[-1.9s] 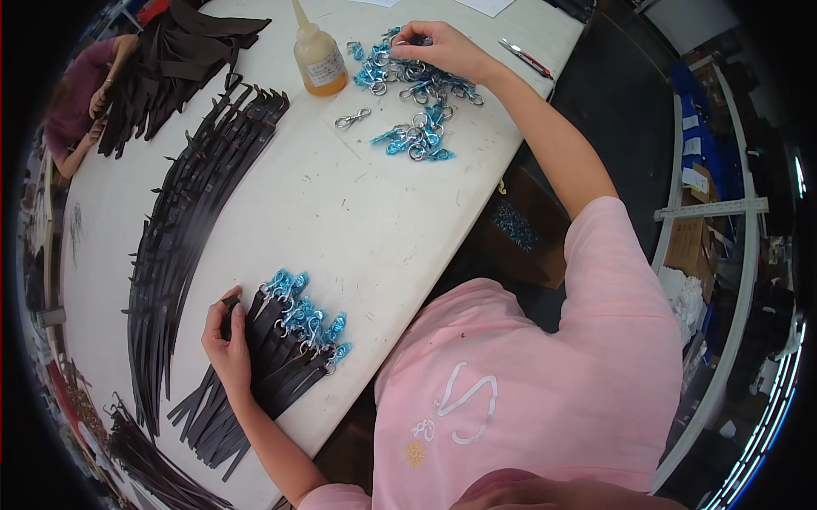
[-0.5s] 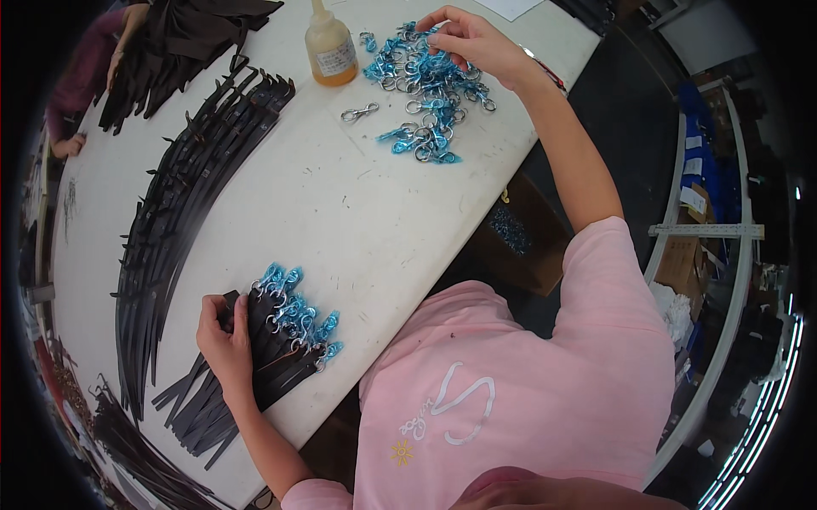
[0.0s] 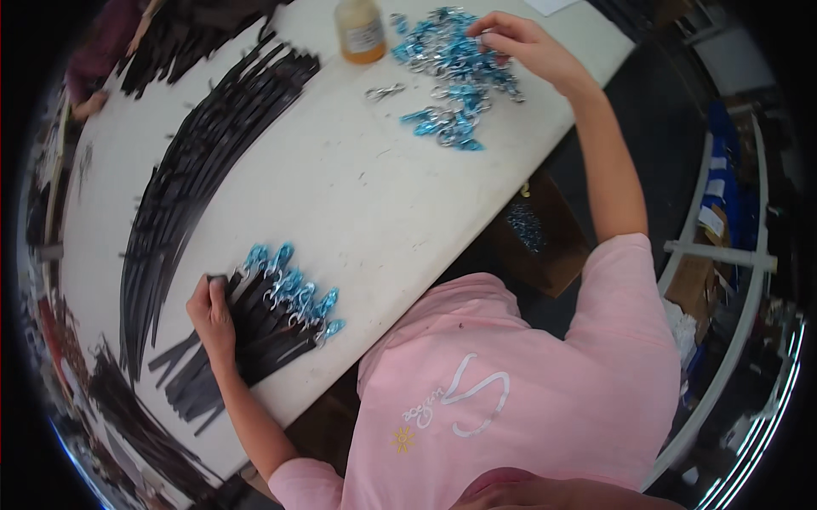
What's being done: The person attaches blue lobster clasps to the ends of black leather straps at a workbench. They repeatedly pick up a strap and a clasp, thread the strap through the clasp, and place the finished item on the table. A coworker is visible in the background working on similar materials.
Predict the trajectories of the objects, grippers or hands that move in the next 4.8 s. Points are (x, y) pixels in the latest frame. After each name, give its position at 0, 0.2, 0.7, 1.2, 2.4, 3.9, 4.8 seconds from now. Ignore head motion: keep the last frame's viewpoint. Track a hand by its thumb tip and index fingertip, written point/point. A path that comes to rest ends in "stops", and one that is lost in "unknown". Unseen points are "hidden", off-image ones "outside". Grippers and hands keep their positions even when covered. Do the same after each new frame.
black leather strap: (204, 319) (204, 313) (189, 297) (191, 287) (192, 309) stops
bunch of blue lobster clasps: (454, 61) (466, 64) (463, 72) (458, 53) (486, 57) (518, 66) (495, 55)
left hand: (215, 270)/(217, 294) (199, 270)/(207, 295) (198, 260)/(204, 268) (201, 251)/(207, 259) (380, 101)/(383, 77) (371, 99)/(382, 69) (400, 64)/(401, 44)
right hand: (486, 40)/(470, 37) (502, 56)/(486, 46) (462, 130)/(457, 97) (479, 52)/(472, 53) (492, 38)/(488, 30) (515, 18)/(509, 13) (499, 24)/(491, 13)

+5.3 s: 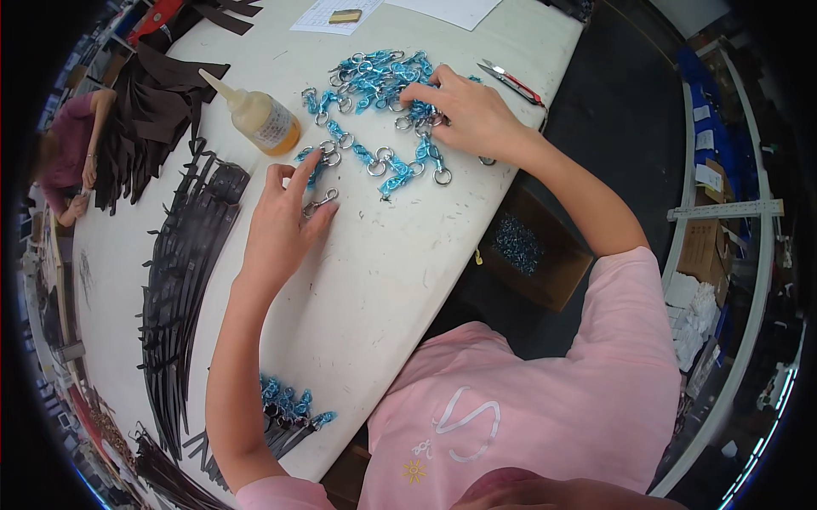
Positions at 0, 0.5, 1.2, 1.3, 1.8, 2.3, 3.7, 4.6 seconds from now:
blue lobster clasp: (319, 157) (309, 172) (306, 167) (306, 167) (306, 167) (306, 167) hidden hidden
bunch of blue lobster clasps: (398, 92) (424, 85) (399, 94) (407, 103) (438, 117) stops
silver lobster clasp: (322, 201) (311, 212) (309, 227) (309, 227) (309, 227) (309, 227) hidden hidden
left hand: (329, 207)/(318, 151) (311, 181)/(302, 159) (284, 174)/(283, 148) (260, 198)/(254, 162) (214, 429)/(200, 411) (203, 380)/(201, 375) (172, 388)/(166, 379) (180, 404)/(159, 372)
right hand: (441, 127)/(409, 104) (449, 45)/(440, 37) (428, 69)/(415, 52) (439, 72)/(423, 52) (446, 103)/(433, 93) (509, 143)/(503, 110) (401, 395)/(394, 386) (402, 387)/(395, 378)

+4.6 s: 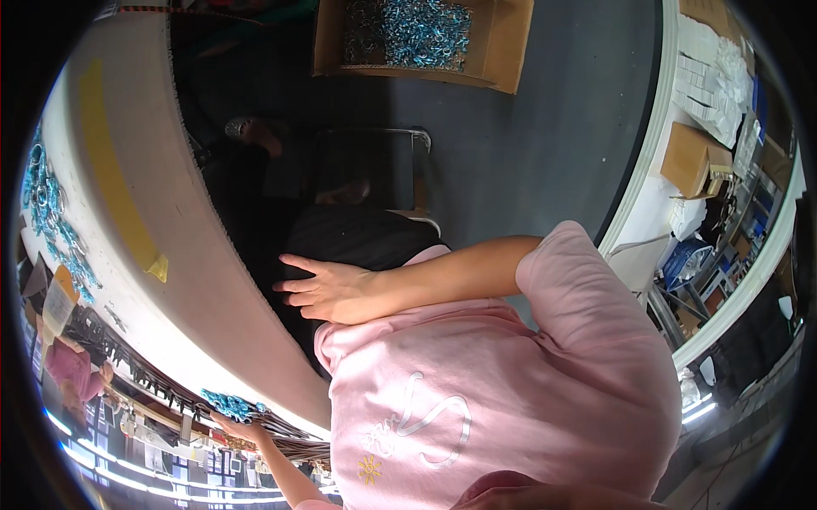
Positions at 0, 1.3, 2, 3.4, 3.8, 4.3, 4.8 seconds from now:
left hand: (233, 413)/(207, 408) (168, 179)/(91, 147) (136, 200)/(89, 178) (140, 286)/(120, 271) (174, 238)/(120, 191) (164, 233)/(125, 214) (232, 425)/(222, 427)
right hand: (325, 316)/(317, 308) (405, 213)/(408, 195) (446, 138)/(442, 137) (454, 125)/(452, 127) (471, 142)/(471, 142) outside unknown

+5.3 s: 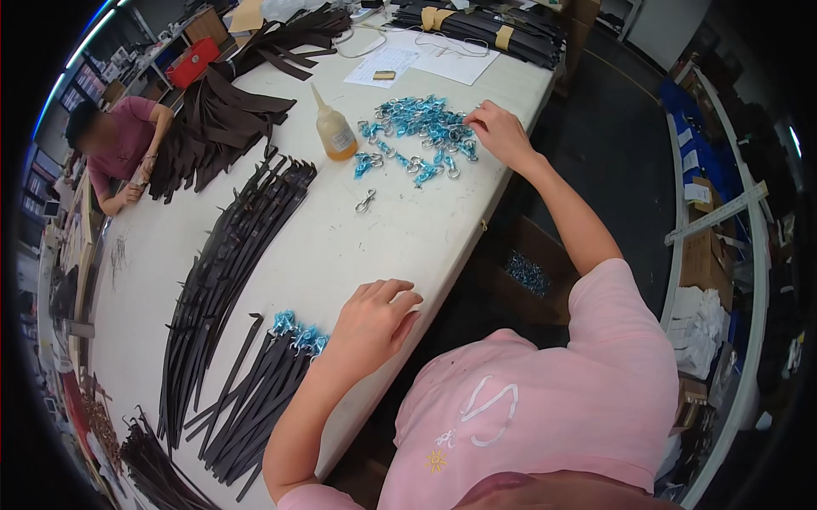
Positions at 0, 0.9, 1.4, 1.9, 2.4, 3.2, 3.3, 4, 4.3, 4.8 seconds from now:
black leather strap: (230, 380) (230, 380) (230, 380) (230, 380) (230, 380) (230, 380) (230, 384) (218, 386) (261, 369) (256, 374)
blue lobster clasp: (368, 161) (368, 161) (368, 161) (368, 161) (368, 161) (368, 161) (368, 161) (368, 161) (368, 156) (369, 128)
left hand: (412, 318)/(415, 302) (460, 276)/(452, 223) unknown
right hand: (473, 123)/(470, 123) (398, 63)/(396, 64) (400, 62)/(397, 62) (399, 65)/(398, 66) (398, 62)/(390, 50) (277, 286)/(263, 275) (268, 319)/(262, 306) (378, 200)/(369, 194) (373, 153)/(369, 146) (374, 123)/(361, 122)

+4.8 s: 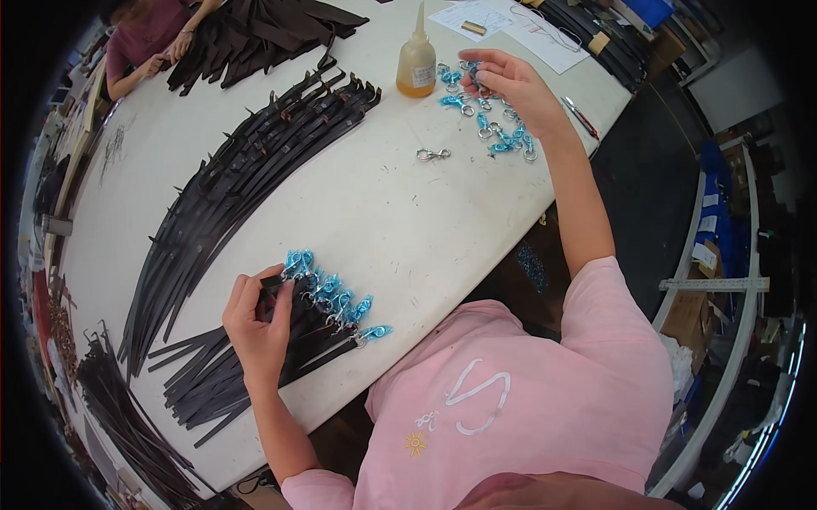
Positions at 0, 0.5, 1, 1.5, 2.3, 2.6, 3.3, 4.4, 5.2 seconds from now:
blue lobster clasp: (475, 76) (299, 234) (307, 243) (316, 244) (307, 252) (307, 253) (313, 246) (326, 257) (338, 235)
left hand: (280, 282)/(278, 270) (290, 251)/(297, 240) (295, 245)/(300, 243) (306, 266)/(303, 254) (302, 257)/(306, 261) (300, 252)/(306, 269) (310, 264)/(301, 245) (330, 273)/(317, 247) (319, 260)/(313, 245)
right hand: (480, 74)/(463, 66) (310, 213)/(304, 210) (319, 235)/(315, 230) (321, 236)/(315, 241) (317, 244)/(306, 245) (318, 243)/(306, 245) (322, 236)/(316, 236) (326, 255)/(321, 257) (326, 244)/(328, 246)

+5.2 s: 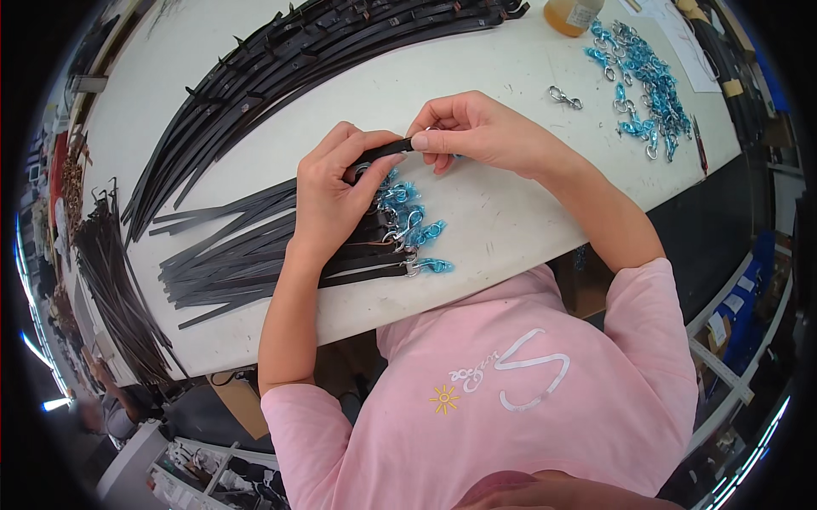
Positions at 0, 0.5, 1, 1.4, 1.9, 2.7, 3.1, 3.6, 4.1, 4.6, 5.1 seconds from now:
black leather strap: (288, 190) (294, 187) (292, 188) (292, 190) (290, 189) (284, 188) (287, 184) (290, 184) (289, 173) (290, 168) (284, 164)
blue lobster clasp: (434, 140) (429, 137) (428, 136) (428, 136) (434, 134) (430, 136) (432, 134) (437, 137) (432, 123) (432, 120) (428, 111)
right hand: (413, 145)/(410, 148) (408, 144)/(411, 150) (406, 143)/(412, 150) (406, 143)/(411, 152) (408, 145)/(411, 148) (418, 144)/(411, 144) (422, 141)/(411, 142) (416, 150)/(415, 142) (415, 132)/(415, 133) (415, 127)/(415, 130) (411, 118)/(415, 120)

